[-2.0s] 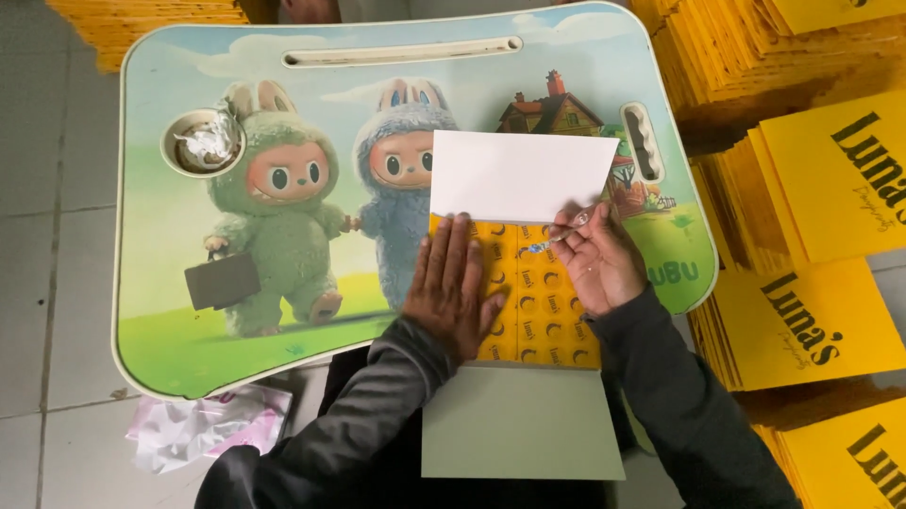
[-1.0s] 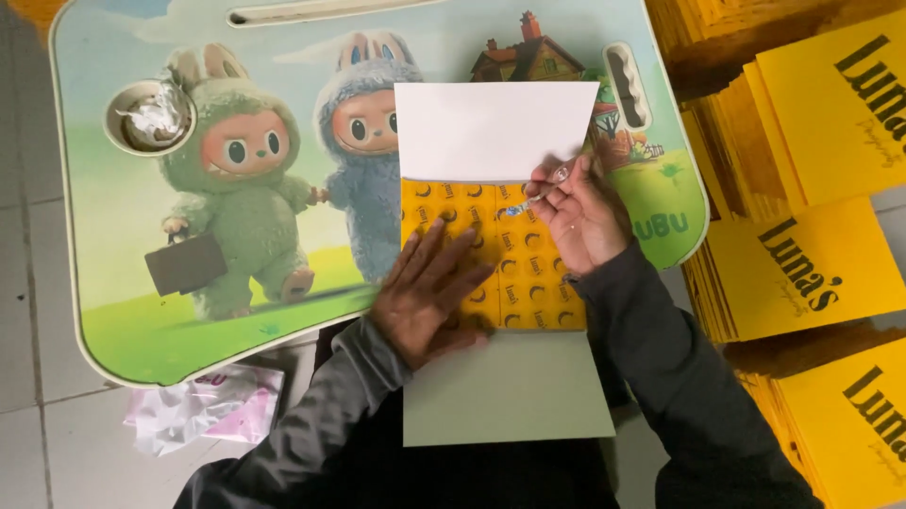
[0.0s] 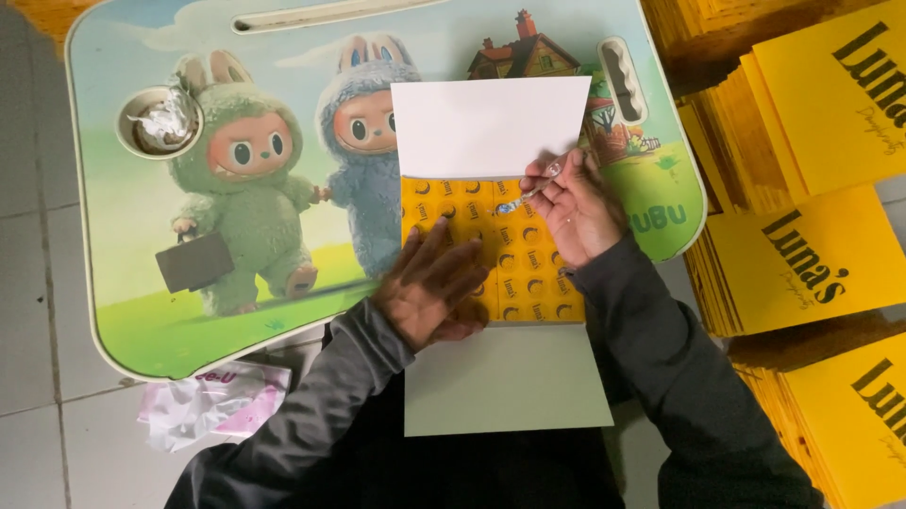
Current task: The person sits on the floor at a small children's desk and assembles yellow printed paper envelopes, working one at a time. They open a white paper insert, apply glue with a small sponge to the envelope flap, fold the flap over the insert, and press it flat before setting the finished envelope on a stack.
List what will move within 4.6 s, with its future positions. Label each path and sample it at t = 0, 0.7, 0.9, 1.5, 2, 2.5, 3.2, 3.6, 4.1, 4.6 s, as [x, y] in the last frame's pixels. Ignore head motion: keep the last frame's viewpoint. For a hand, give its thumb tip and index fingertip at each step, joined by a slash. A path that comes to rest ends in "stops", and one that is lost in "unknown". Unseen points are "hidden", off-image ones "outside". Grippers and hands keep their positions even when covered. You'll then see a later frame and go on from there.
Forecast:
yellow paper envelope with white-lined flaps: [493, 249] [493, 250] [492, 249] [474, 253] [483, 238] [485, 234] [472, 255] [478, 237] [475, 232] [476, 225]
thin glue applicator with blue tip: [527, 195] [540, 188] [550, 188] [756, 287] [667, 347] [664, 346] [719, 310] [598, 148] [590, 157] [572, 107]
left hand: [476, 323]/[481, 271] [485, 305]/[492, 258] [497, 283]/[495, 223] [490, 259]/[476, 205] [503, 263]/[489, 202] [503, 259]/[491, 198] [512, 241]/[504, 184] [513, 244]/[508, 182] [512, 244]/[517, 186] [508, 242]/[515, 186]
right hand: [582, 155]/[561, 175] [595, 155]/[575, 165] [602, 157]/[581, 170] [811, 295]/[801, 290] [669, 356]/[674, 347] [672, 352]/[677, 352] [768, 320]/[766, 329] [656, 149]/[649, 139] [616, 151]/[617, 143] [594, 99]/[589, 91]

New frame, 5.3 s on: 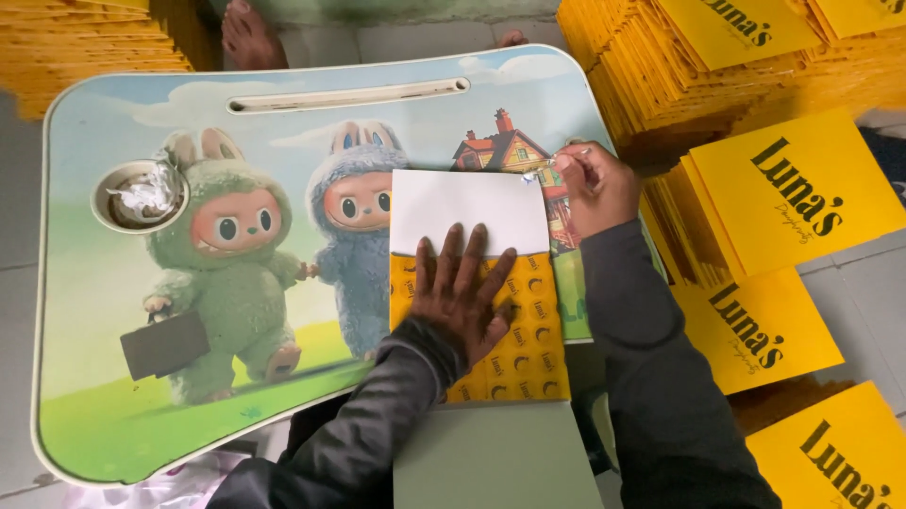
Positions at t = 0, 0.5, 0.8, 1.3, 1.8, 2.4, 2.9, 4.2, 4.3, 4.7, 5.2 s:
thin glue applicator with blue tip: [549, 167] [547, 169] [480, 165] [544, 167] [421, 164] [422, 234] [415, 230] [542, 218] [538, 222] [530, 242] [542, 279]
left hand: [507, 308]/[511, 253] [503, 308]/[509, 254] [505, 310]/[508, 254] [502, 308]/[508, 255] [501, 310]/[504, 258] [501, 313]/[495, 263] [502, 308]/[498, 255] [523, 393]/[530, 375] [492, 332]/[506, 313] [473, 301]/[473, 258] [493, 321]/[492, 264]
right hand: [562, 162]/[556, 157] [561, 161]/[556, 156] [492, 157]/[487, 153] [555, 162]/[549, 157] [432, 163]/[422, 156] [431, 225]/[418, 218] [426, 216]/[420, 212] [577, 203]/[570, 203] [575, 198]/[559, 207] [568, 215]/[549, 225] [581, 254]/[562, 260]

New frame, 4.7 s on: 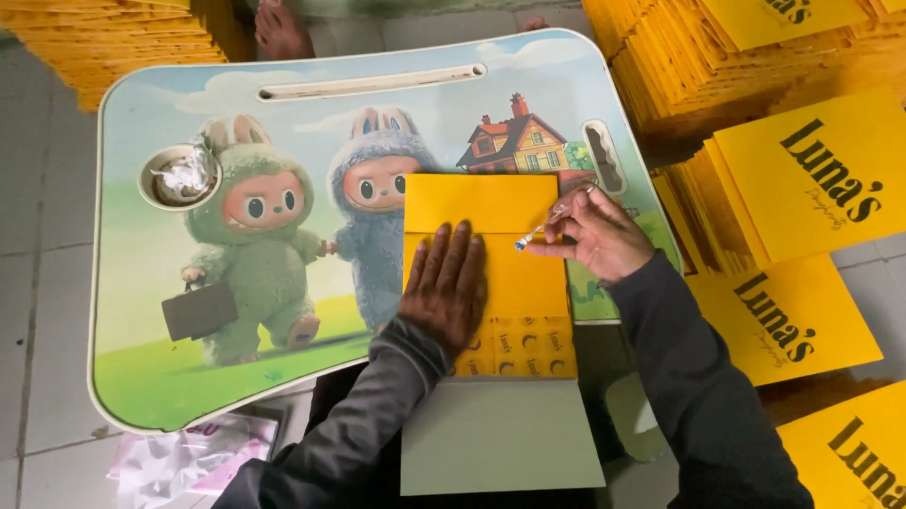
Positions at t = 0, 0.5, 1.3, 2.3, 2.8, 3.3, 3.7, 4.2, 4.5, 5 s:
yellow paper envelope with white-lined flaps: [486, 274] [489, 272] [487, 273] [493, 276] [503, 245] [506, 239] [499, 237] [493, 224] [480, 217] [480, 211]
thin glue applicator with blue tip: [542, 226] [556, 263] [558, 296] [634, 362] [699, 416] [668, 402] [656, 413] [688, 428] [637, 384] [604, 313]
left hand: [482, 284]/[483, 241] [504, 304]/[503, 247] [510, 310]/[501, 246] [513, 378]/[520, 311] [525, 347]/[533, 281] [526, 333]/[524, 276] [531, 348]/[523, 273] [523, 318]/[519, 258] [528, 343]/[517, 256] [529, 342]/[518, 256]
right hand: [581, 199]/[562, 209] [595, 238]/[576, 244] [600, 274]/[580, 277] [701, 351]/[675, 356] [714, 425]/[720, 420] [672, 408]/[675, 404] [679, 418]/[674, 419] [736, 438]/[725, 437] [686, 391]/[683, 391] [625, 319]/[628, 314]

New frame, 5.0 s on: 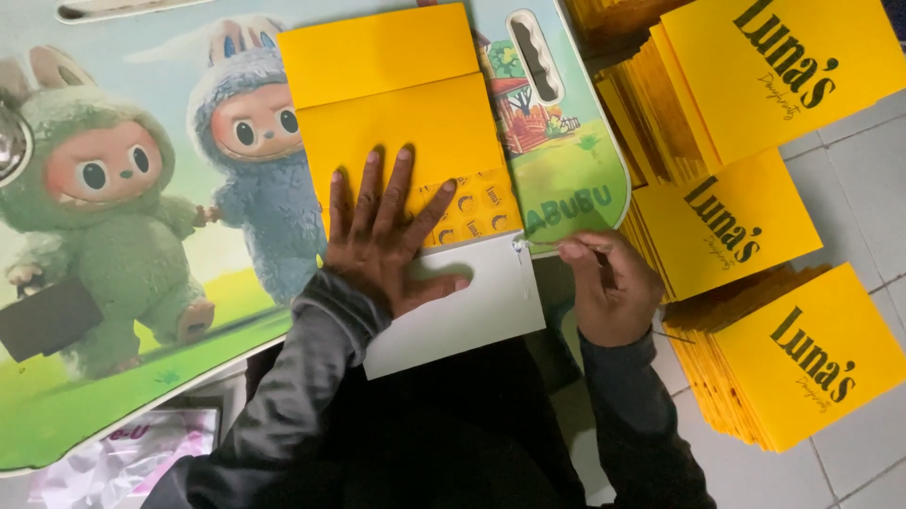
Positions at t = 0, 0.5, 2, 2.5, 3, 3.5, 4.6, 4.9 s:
yellow paper envelope with white-lined flaps: [399, 133] [400, 131] [386, 118] [387, 122] [377, 120] [394, 118] [386, 125] [380, 125]
thin glue applicator with blue tip: [546, 245] [554, 256] [539, 309] [509, 323] [641, 323] [610, 326] [494, 343] [492, 339]
left hand: [468, 283]/[450, 186] [467, 281]/[450, 185] [470, 253]/[444, 161] [472, 254]/[444, 162] [474, 251]/[439, 156] [464, 274]/[442, 177] [458, 290]/[437, 181] [459, 288]/[436, 182]
right hand: [570, 250]/[572, 244] [578, 262]/[576, 256] [553, 340]/[552, 327] [521, 361]/[520, 350] [669, 340]/[663, 330] [614, 333]/[618, 326] [521, 362]/[519, 352] [516, 361]/[515, 351]

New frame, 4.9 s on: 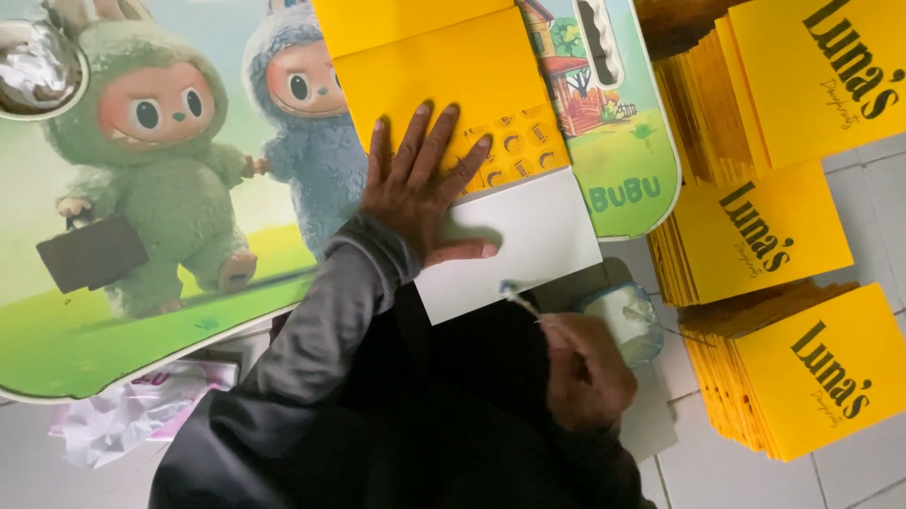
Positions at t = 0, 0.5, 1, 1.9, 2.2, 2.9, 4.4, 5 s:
yellow paper envelope with white-lined flaps: [439, 78] [439, 77] [440, 75] [448, 80] [449, 90] [456, 137] stops
thin glue applicator with blue tip: [528, 307] [555, 300] [467, 326] [416, 247] [636, 353] [565, 272] [565, 154] [570, 139]
left hand: [496, 255]/[486, 145] [499, 254]/[486, 144] [479, 201]/[478, 144] [460, 132]/[467, 141] [459, 155]/[465, 174] [392, 64]/[420, 129] [439, 229]/[410, 165] [486, 236]/[509, 192]
right hand: [549, 331]/[551, 320] [569, 329]/[572, 317] [490, 347]/[487, 334] [434, 248]/[423, 249] [672, 368]/[663, 363] [599, 211]/[581, 239] [589, 94]/[575, 126] [618, 80]/[594, 112]

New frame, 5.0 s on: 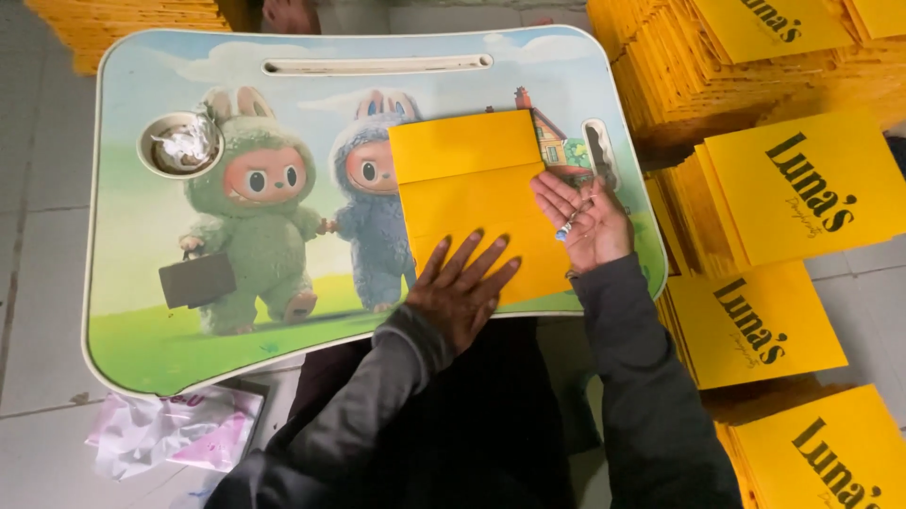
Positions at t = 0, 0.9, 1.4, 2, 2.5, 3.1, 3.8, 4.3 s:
yellow paper envelope with white-lined flaps: [478, 209] [484, 190] [463, 197] [470, 216] [463, 206] [451, 216] [453, 212] [449, 220]
thin glue applicator with blue tip: [572, 219] [594, 212] [623, 201] [643, 455] hidden hidden hidden hidden
left hand: [502, 292]/[522, 257] [551, 189]/[543, 162] [503, 239]/[499, 193] [500, 282]/[488, 236] [503, 310]/[493, 248] [489, 314]/[482, 256] [482, 307]/[484, 298] [480, 307]/[483, 298]
right hand: [607, 176]/[590, 199] [636, 176]/[613, 197] [677, 199]/[652, 198] [643, 471]/[649, 466] [636, 357]/[639, 347] [528, 386]/[535, 390] [380, 226]/[373, 235] [375, 234]/[371, 249]

